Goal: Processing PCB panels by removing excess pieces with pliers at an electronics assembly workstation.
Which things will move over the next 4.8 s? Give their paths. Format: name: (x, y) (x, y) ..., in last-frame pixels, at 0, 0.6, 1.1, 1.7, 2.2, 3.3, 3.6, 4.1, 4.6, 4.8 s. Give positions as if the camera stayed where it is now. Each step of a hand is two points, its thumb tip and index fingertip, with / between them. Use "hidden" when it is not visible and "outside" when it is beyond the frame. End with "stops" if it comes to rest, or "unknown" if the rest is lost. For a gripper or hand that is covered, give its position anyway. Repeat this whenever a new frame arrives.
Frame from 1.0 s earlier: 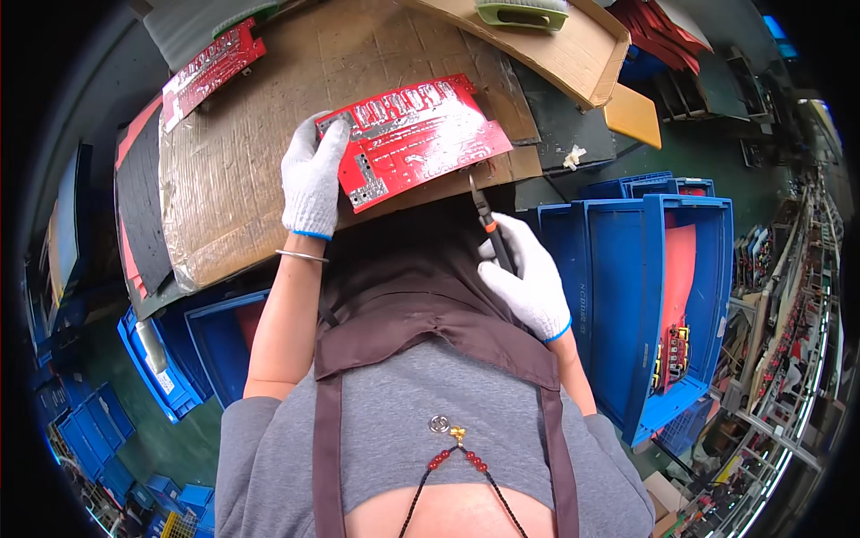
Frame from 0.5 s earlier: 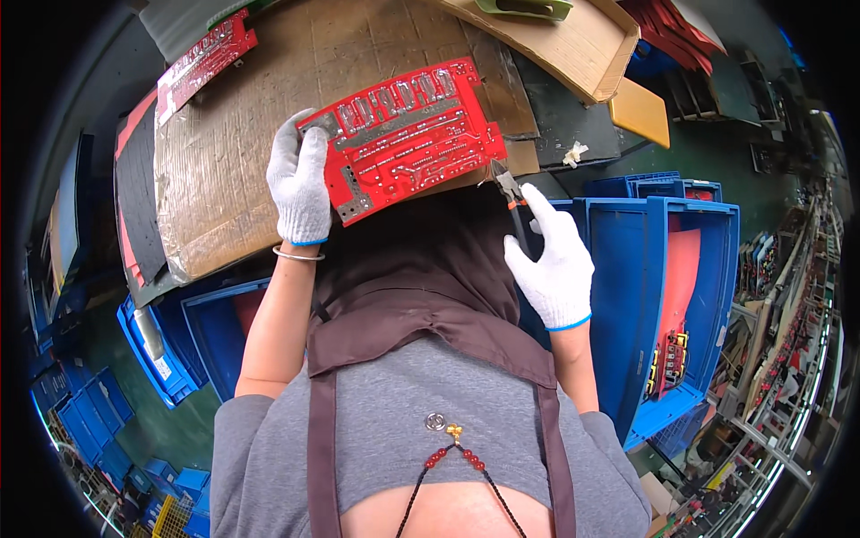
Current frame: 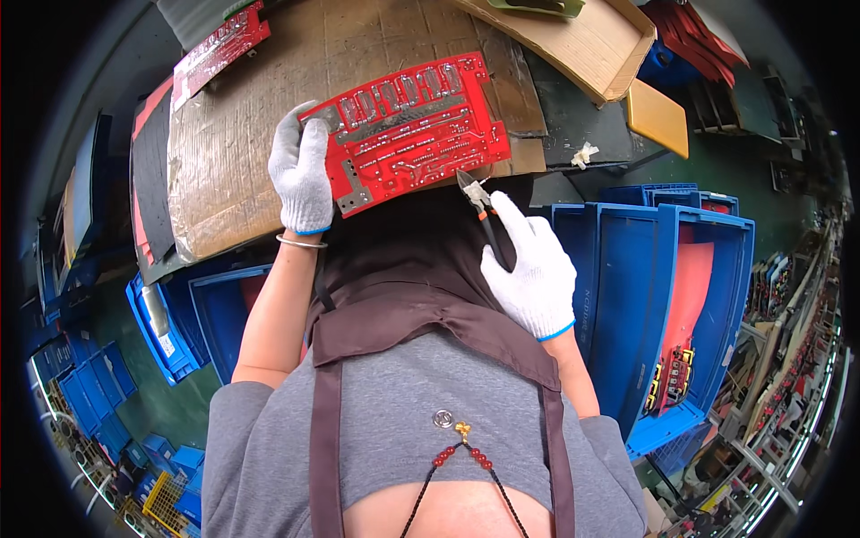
cutting pliers with black and orange handles: (484, 213) (512, 189) (519, 142) (508, 150) (506, 150) (416, 176) (421, 174) (414, 174) (468, 136) (442, 147)
left hand: (309, 125)/(311, 108) (295, 120)/(307, 112) (298, 123)/(314, 117) (305, 124)/(319, 120) (303, 123)/(318, 119) (313, 119)/(327, 116) stops
right hand: (494, 251)/(500, 195) (515, 230)/(526, 174) (511, 190)/(532, 131) (512, 195)/(522, 133) (517, 193)/(521, 130) (449, 209)/(413, 158) (455, 209)/(417, 158) (455, 208)/(413, 155) (489, 178)/(473, 119) (465, 188)/(448, 128)

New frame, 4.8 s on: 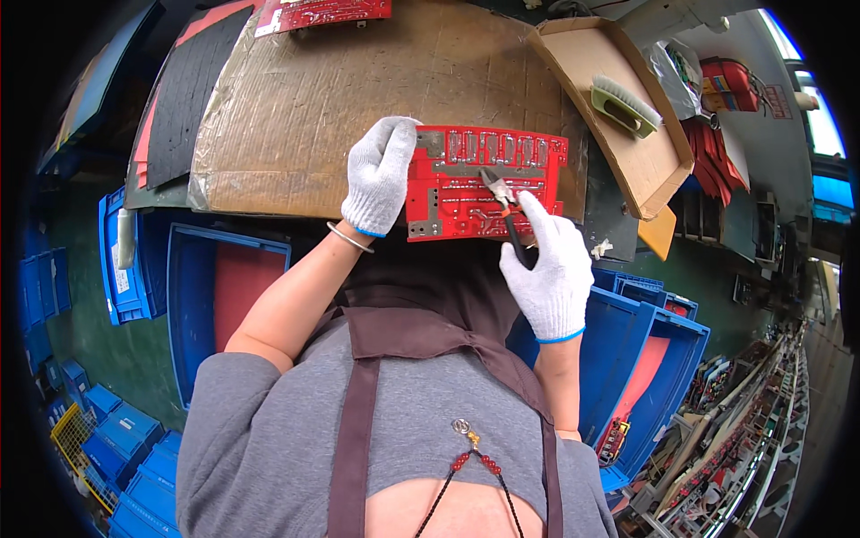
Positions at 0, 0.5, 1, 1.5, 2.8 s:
cutting pliers with black and orange handles: (508, 208) (541, 205) (567, 209) (494, 209) (568, 191)
right hand: (511, 250)/(523, 196) (534, 245)/(554, 201) (553, 241)/(579, 206) (500, 249)/(516, 193) (561, 220)/(586, 188)

